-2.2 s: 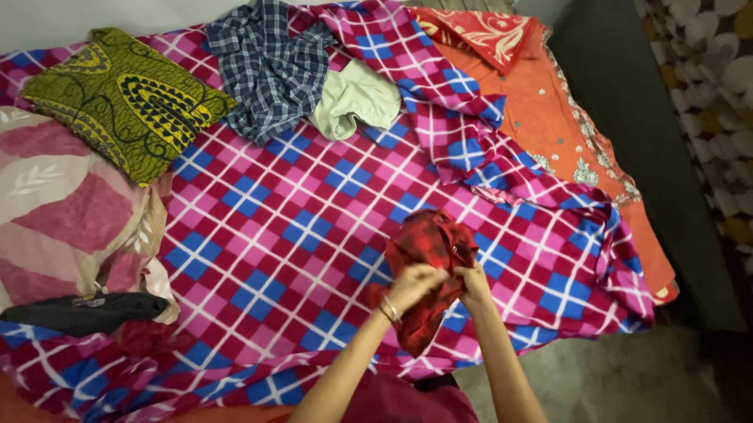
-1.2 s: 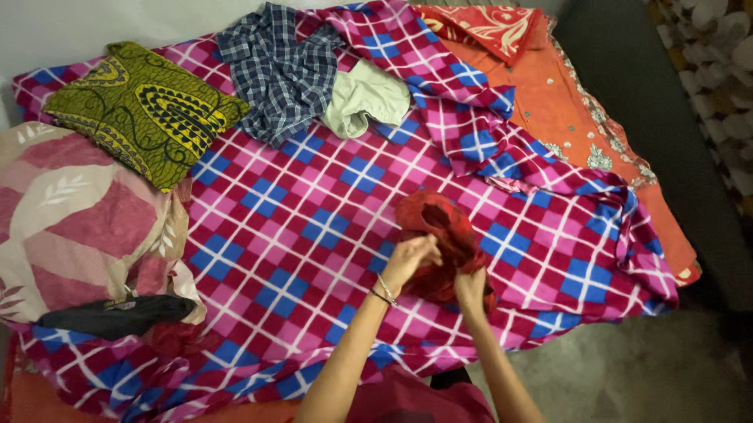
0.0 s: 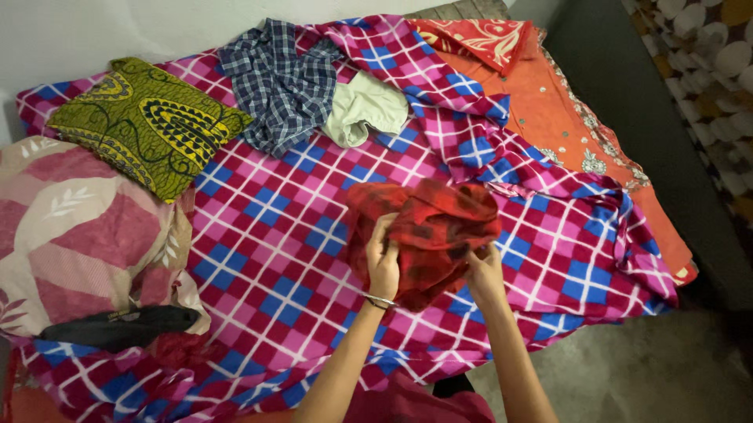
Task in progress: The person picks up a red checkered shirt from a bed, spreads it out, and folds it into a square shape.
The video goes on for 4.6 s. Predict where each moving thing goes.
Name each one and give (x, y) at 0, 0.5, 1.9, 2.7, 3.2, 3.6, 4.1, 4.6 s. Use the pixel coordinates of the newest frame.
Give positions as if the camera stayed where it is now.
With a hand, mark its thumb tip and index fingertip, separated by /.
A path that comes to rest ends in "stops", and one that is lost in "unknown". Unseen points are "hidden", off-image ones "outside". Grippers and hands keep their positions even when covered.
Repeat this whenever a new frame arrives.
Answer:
red checkered shirt: (426, 235) (430, 248) (423, 249) (338, 222) (433, 252) (450, 249) (462, 244) (464, 264)
left hand: (399, 236)/(403, 218) (400, 252)/(397, 243) (346, 212)/(339, 204) (371, 158)/(342, 127) (469, 193)/(446, 172) (483, 235)/(468, 203) (418, 312)/(406, 285) (377, 307)/(356, 292)
right hand: (467, 244)/(466, 234) (497, 243)/(497, 225) (471, 258)/(484, 237) (410, 291)/(400, 261) (516, 268)/(522, 256) (544, 259)/(558, 249) (463, 288)/(472, 267) (418, 305)/(417, 286)

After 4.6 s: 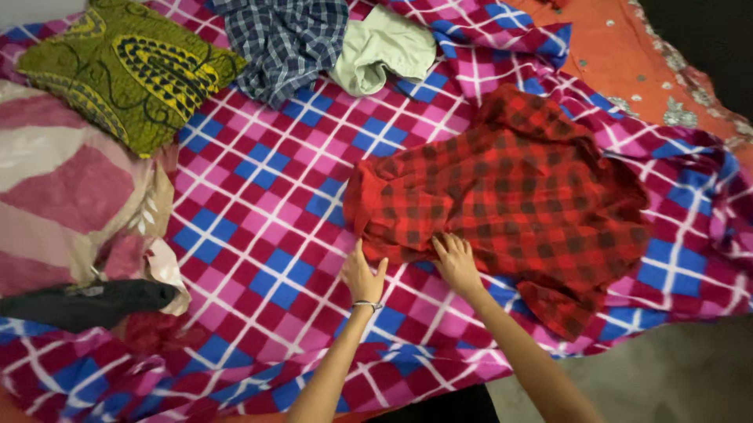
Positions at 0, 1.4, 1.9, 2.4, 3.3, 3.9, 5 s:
red checkered shirt: (500, 206) (492, 183) (472, 192) (461, 210) (476, 169) (474, 155) (462, 174)
left hand: (385, 260)/(358, 239) (390, 218)/(393, 210) (392, 256)/(383, 251) (361, 294)/(365, 282) (342, 146)/(337, 134) (349, 149)/(341, 141) (342, 144)/(340, 142)
right hand: (437, 260)/(436, 235) (424, 226)/(422, 214) (436, 251)/(431, 243) (406, 284)/(403, 277) (373, 151)/(353, 151) (353, 102)/(351, 98) (360, 194)/(348, 193)

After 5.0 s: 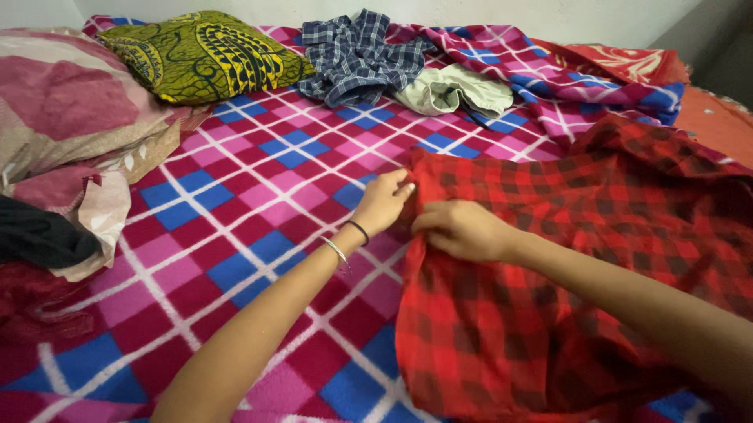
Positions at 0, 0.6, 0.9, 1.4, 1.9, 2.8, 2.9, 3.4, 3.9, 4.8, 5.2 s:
red checkered shirt: (588, 253) (594, 241) (587, 245) (598, 248) (612, 222) (600, 246) (597, 248) (579, 247) (577, 239) (572, 249) (583, 254)
left hand: (414, 187)/(411, 187) (389, 226)/(382, 179) (383, 233)/(401, 223) (393, 244)/(406, 225) (438, 240)/(441, 231) (381, 250)/(387, 255) (364, 261)/(368, 260) (405, 309)/(397, 279) (413, 354)/(431, 342) outside/(436, 401) (414, 422)/(437, 402)
right hand: (433, 240)/(415, 234) (452, 230)/(411, 199) (437, 256)/(420, 242) (448, 408)/(418, 365) (554, 259)/(556, 234) (499, 373)/(480, 352) (481, 401)/(459, 376) (458, 403)/(444, 374) (462, 360)/(457, 336) outside/(458, 417) (533, 411)/(510, 374)

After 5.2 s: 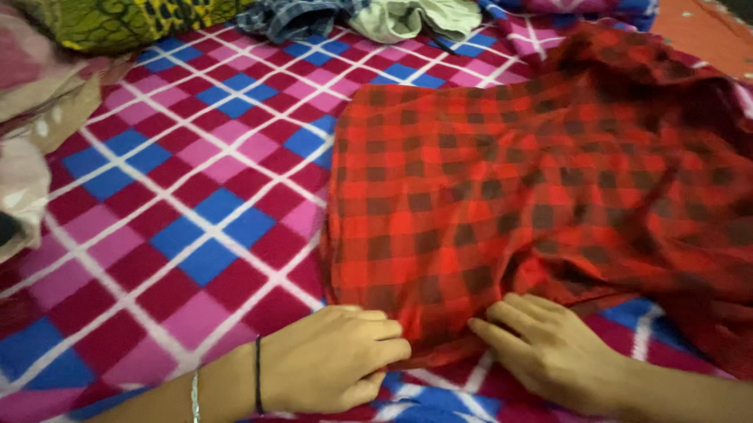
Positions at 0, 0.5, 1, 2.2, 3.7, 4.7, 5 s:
red checkered shirt: (547, 194) (565, 196) (553, 202) (548, 215) (563, 189) (556, 160) (560, 160)
left hand: (379, 383)/(401, 360) (469, 355)/(481, 346) (646, 329)/(690, 309) outside (485, 345)/(490, 328) (354, 218)/(353, 189) (407, 234)/(420, 210)
right hand: (498, 353)/(475, 321) (543, 347)/(543, 311) outside outside (578, 352)/(549, 312) (576, 205)/(570, 188) (571, 243)/(554, 216)

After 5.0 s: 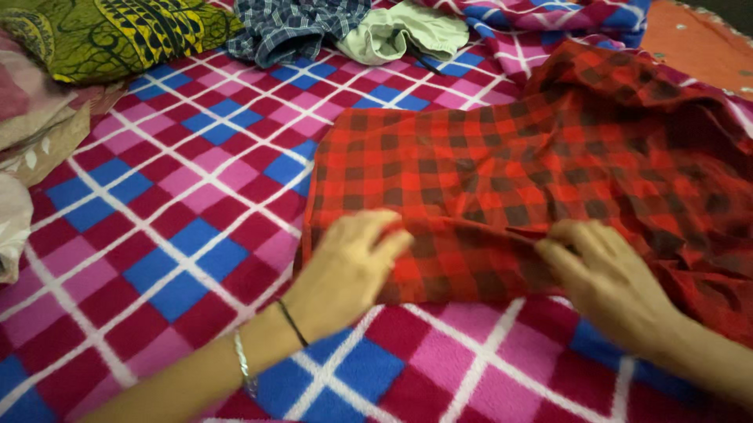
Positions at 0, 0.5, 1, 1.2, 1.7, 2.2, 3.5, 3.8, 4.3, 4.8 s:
red checkered shirt: (541, 188) (554, 186) (562, 185) (578, 171) (644, 185) (579, 241) (549, 264) (543, 273) (541, 278) (557, 289)
left hand: (386, 263)/(400, 238) (441, 279)/(455, 233) (441, 293)/(440, 242) (449, 291)/(445, 232) (466, 345)/(464, 265) outside (693, 398)/(660, 357) (640, 382)/(599, 337) (509, 367)/(503, 352) (450, 380)/(453, 368)
right hand: (557, 271)/(540, 242) (504, 284)/(500, 229) (515, 305)/(517, 248) (529, 304)/(535, 242) (597, 341)/(621, 271) outside outside outside (676, 350)/(669, 341) (588, 358)/(577, 355)

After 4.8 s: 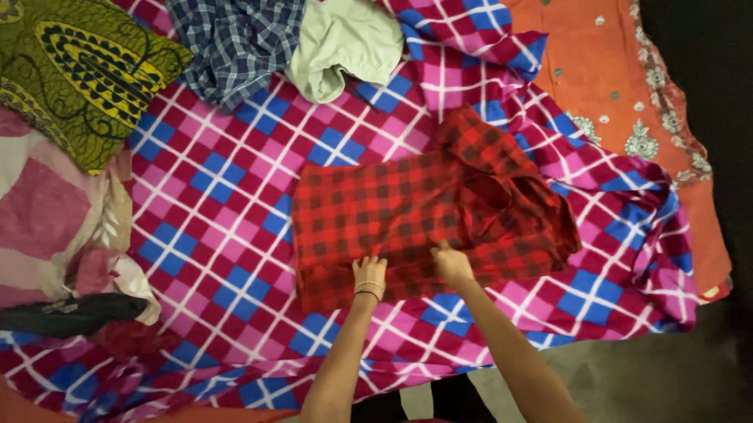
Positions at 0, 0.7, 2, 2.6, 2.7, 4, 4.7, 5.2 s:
red checkered shirt: (435, 223) (432, 219) (433, 228) (432, 238) (433, 236) (428, 236) stops
left hand: (380, 269)/(382, 263) (352, 275)/(348, 265) (316, 207)/(316, 203) (348, 251)/(346, 234) (370, 252)/(366, 234) (452, 205)/(448, 200) (474, 247)/(473, 233) (475, 252)/(473, 240)
right hand: (438, 257)/(435, 255) (399, 263)/(406, 259) (423, 195)/(422, 186) (459, 217)/(461, 211) (477, 212)/(483, 206) (481, 185)/(493, 171) (537, 227)/(529, 224) (536, 234)/(532, 229)

